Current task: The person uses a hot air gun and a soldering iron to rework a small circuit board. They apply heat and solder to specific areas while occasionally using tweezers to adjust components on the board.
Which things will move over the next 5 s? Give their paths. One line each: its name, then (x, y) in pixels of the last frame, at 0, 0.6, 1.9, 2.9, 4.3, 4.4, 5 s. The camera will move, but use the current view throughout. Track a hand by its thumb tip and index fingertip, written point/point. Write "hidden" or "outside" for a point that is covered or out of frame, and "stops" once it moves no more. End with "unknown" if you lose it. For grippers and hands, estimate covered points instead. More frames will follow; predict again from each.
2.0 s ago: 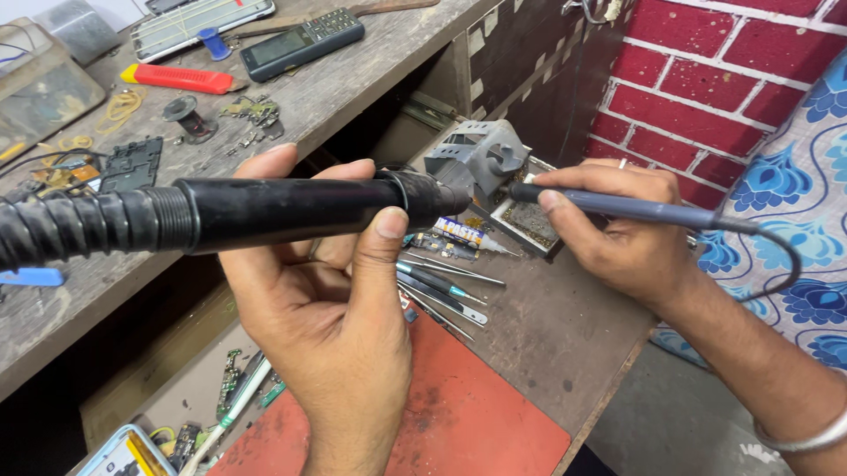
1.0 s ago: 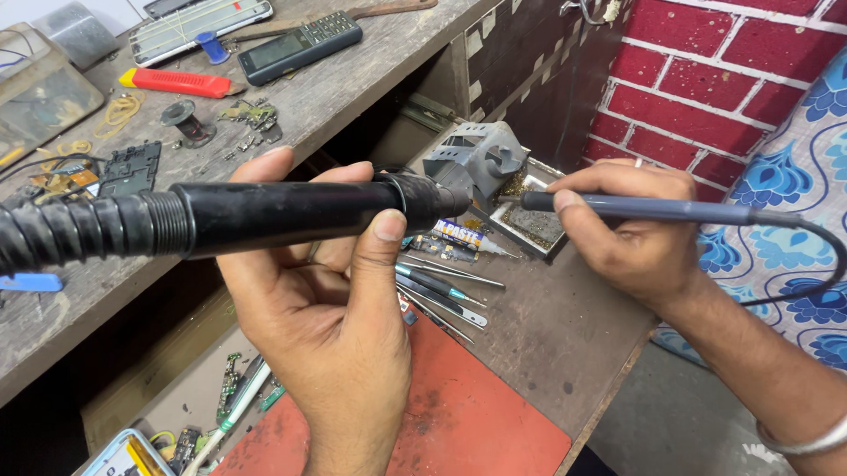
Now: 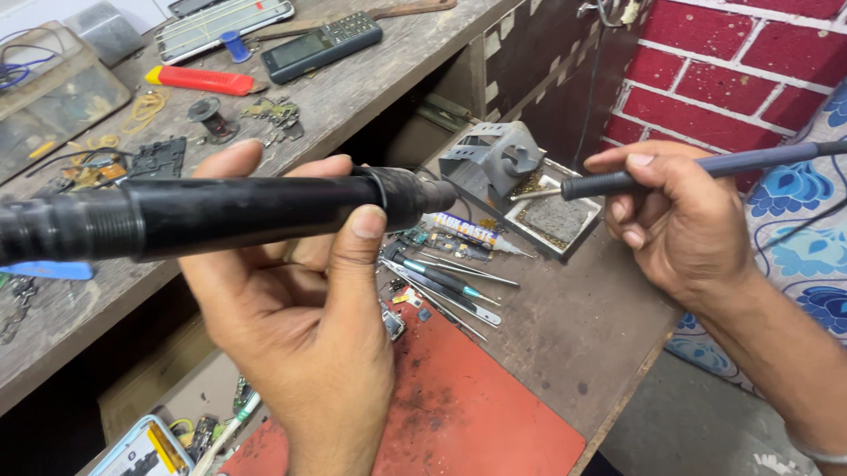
black hot air gun: (275, 209) (190, 363) (180, 419) (187, 417) stops
blue-grey soldering iron: (688, 169) (542, 259) (474, 307) (476, 315) stops
left hand: (371, 209)/(237, 151) (278, 352)/(154, 314) (259, 403)/(152, 388) (255, 404)/(97, 388) (258, 406)/(101, 392) stops
right hand: (649, 159)/(603, 163) (475, 290)/(457, 269) (417, 338)/(410, 319) (416, 349)/(407, 331) (415, 353)/(404, 336) stops

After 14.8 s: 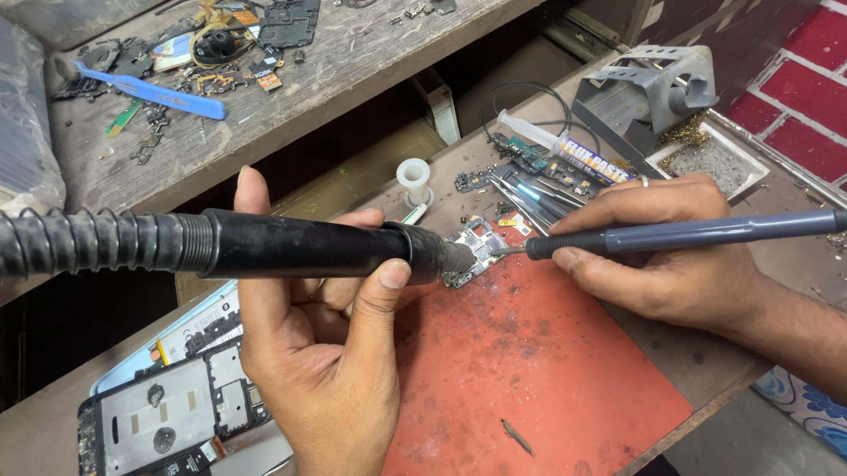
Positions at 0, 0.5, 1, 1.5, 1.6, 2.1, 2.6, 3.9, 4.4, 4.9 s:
blue-grey soldering iron: (668, 234) (670, 234) (665, 219) (663, 216) (664, 216) (661, 216) (660, 219) stops

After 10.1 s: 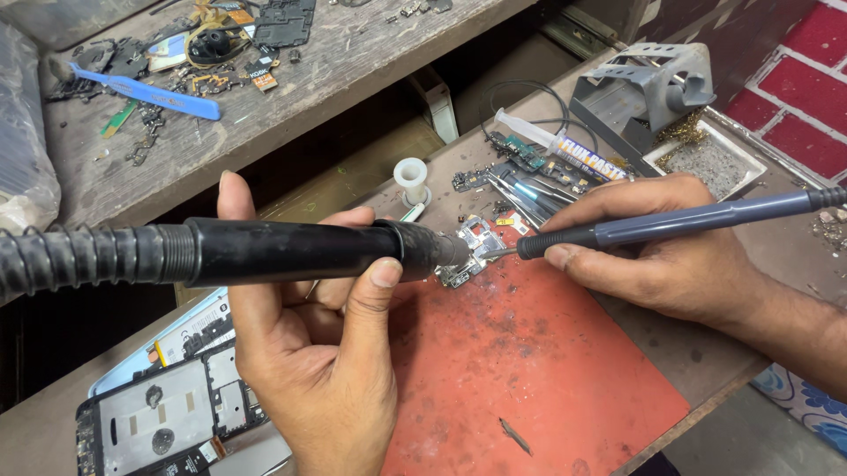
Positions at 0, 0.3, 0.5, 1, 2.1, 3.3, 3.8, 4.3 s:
black hot air gun: (315, 250) (312, 257) (310, 259) (306, 272) (303, 237) (318, 210) (313, 212) (312, 214)
left hand: (390, 260)/(229, 190) (387, 262)/(295, 215) (388, 262)/(295, 221) (382, 262)/(288, 233) (376, 247)/(248, 170) (372, 233)/(266, 159) (369, 235)/(259, 160) (367, 237)/(259, 163)

